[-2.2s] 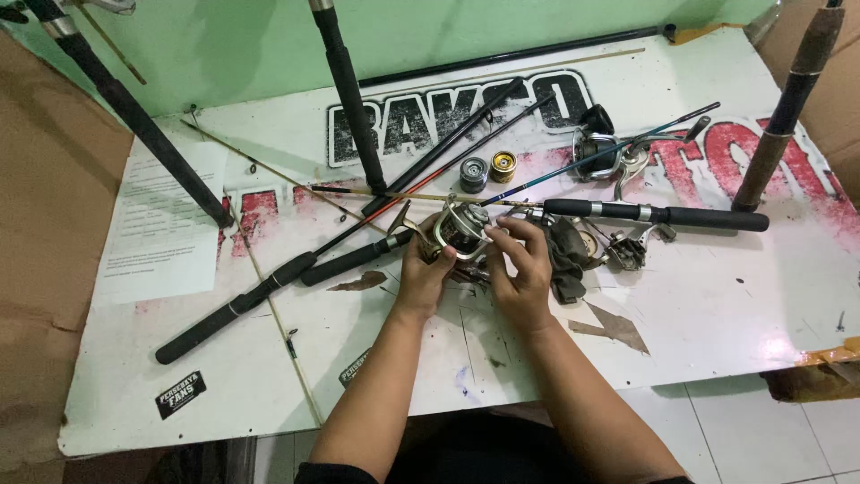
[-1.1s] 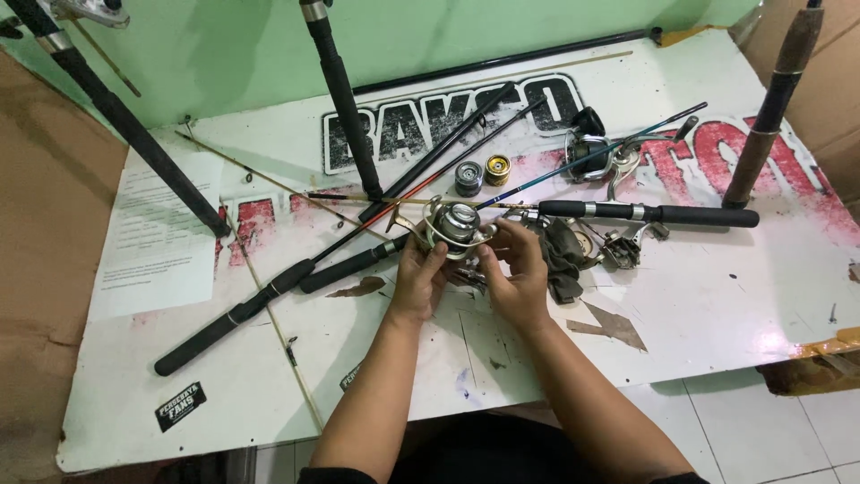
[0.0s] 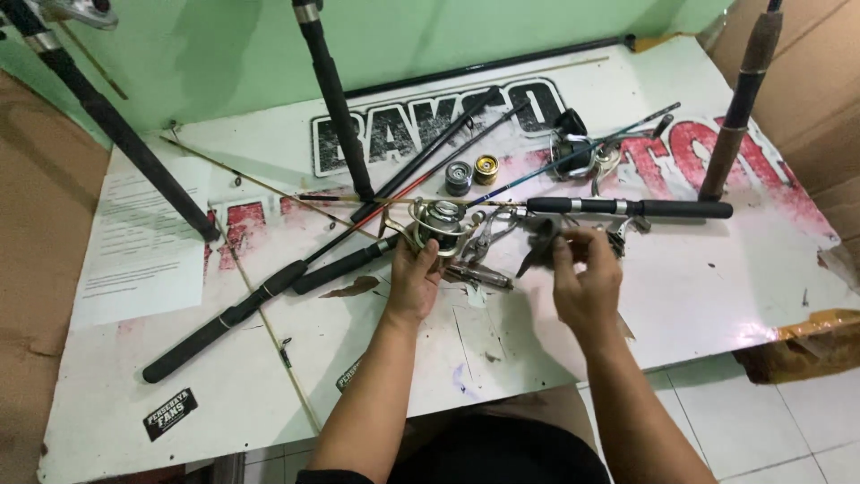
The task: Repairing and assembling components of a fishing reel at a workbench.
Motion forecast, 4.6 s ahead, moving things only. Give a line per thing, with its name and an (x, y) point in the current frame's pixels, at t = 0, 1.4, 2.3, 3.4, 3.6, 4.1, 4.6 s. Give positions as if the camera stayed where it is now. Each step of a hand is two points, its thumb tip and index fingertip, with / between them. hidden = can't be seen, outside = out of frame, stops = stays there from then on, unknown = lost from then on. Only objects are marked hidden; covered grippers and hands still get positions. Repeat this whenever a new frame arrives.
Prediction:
silver spinning fishing reel: (434, 229) (446, 235) (445, 235) (461, 237) (458, 239) stops
dark grey cleaning rag: (544, 247) (470, 254) (493, 250) (499, 253) (498, 254) (496, 250) (487, 254)
left hand: (434, 242)/(427, 226) (439, 238)/(430, 224) (428, 240)/(425, 226) (471, 256)/(444, 233) (464, 254)/(442, 228) (464, 246)/(443, 222) (457, 248)/(437, 229)
right hand: (558, 240)/(560, 235) (461, 245)/(459, 236) (486, 249)/(483, 232) (487, 246)/(491, 236) (489, 254)/(494, 237) (485, 252)/(489, 233) (482, 251)/(480, 233)

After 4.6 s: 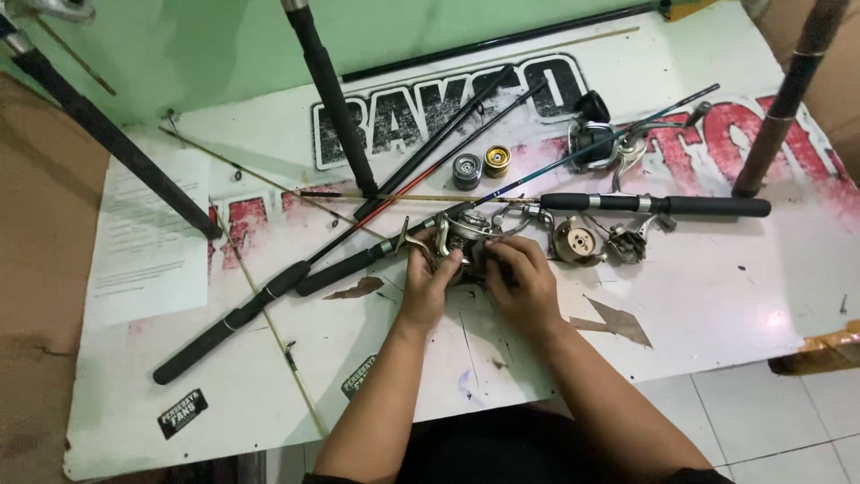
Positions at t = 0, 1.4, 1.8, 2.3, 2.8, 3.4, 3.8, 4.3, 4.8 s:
dark grey cleaning rag: (494, 265) (504, 275) (495, 282) (490, 283) (490, 275) (483, 270) stops
right hand: (490, 259)/(488, 242) (499, 264)/(496, 255) (492, 270)/(486, 263) (487, 272)/(481, 262) (496, 263)/(485, 255) (486, 268)/(477, 264) (495, 268)/(488, 259) (485, 270)/(478, 266) (492, 265)/(483, 259)

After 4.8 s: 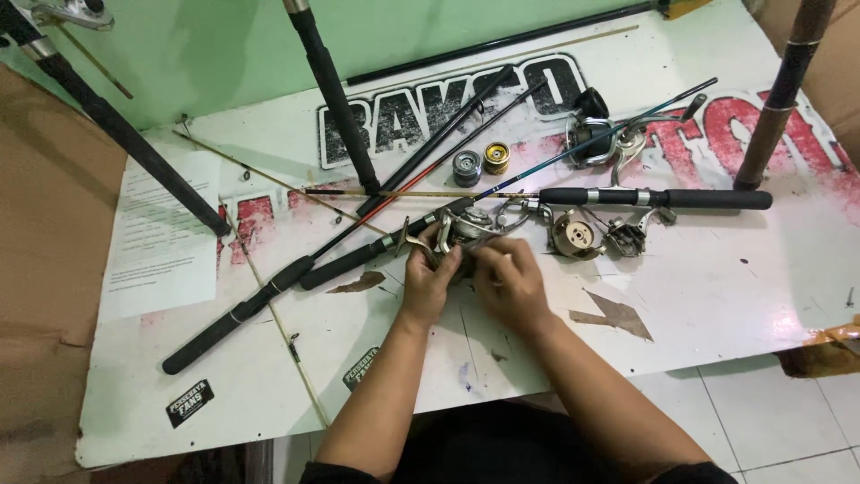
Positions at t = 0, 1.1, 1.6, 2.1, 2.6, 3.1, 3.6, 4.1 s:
silver spinning fishing reel: (458, 234) (443, 232) (438, 205) (447, 216) (446, 213) stops
dark grey cleaning rag: (474, 261) (470, 244) (463, 216) (478, 227) (473, 223) (486, 228) stops
left hand: (460, 253)/(448, 228) (451, 242)/(430, 223) (448, 221)/(428, 200) (459, 234)/(436, 208) stops
right hand: (484, 256)/(475, 249) (470, 231)/(465, 223) (453, 221)/(454, 204) (474, 219)/(470, 207) (470, 222)/(465, 212) (476, 220)/(475, 207) (480, 219)/(475, 206) (475, 224)/(470, 213)

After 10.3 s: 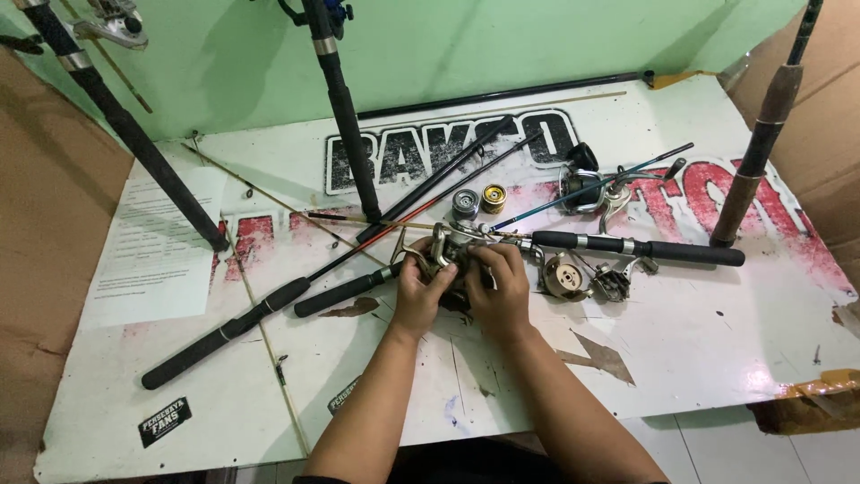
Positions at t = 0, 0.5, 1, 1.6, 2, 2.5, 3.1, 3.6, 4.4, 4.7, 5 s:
silver spinning fishing reel: (450, 250) (448, 248) (450, 246) (454, 245) (463, 283) (452, 333) (447, 349) (444, 309) (449, 296) (445, 294) (444, 290)
dark grey cleaning rag: (477, 268) (471, 268) (470, 266) (481, 269) (495, 299) (488, 358) (479, 366) (472, 326) (475, 305) stops
left hand: (458, 270)/(439, 243) (458, 268)/(439, 241) (458, 264)/(439, 239) (471, 269)/(448, 238) (471, 314)/(454, 272) (455, 364)/(438, 322) (451, 377)/(437, 327) (447, 332)/(434, 295) (452, 320)/(441, 283) stops
right hand: (476, 259)/(471, 249) (470, 261)/(465, 252) (469, 262)/(462, 251) (482, 265)/(475, 255) (498, 297)/(495, 288) (486, 373)/(484, 345) (489, 383)/(484, 355) (475, 336)/(471, 312) (480, 313)/(476, 286) (475, 309)/(471, 284) (471, 313)/(465, 288)

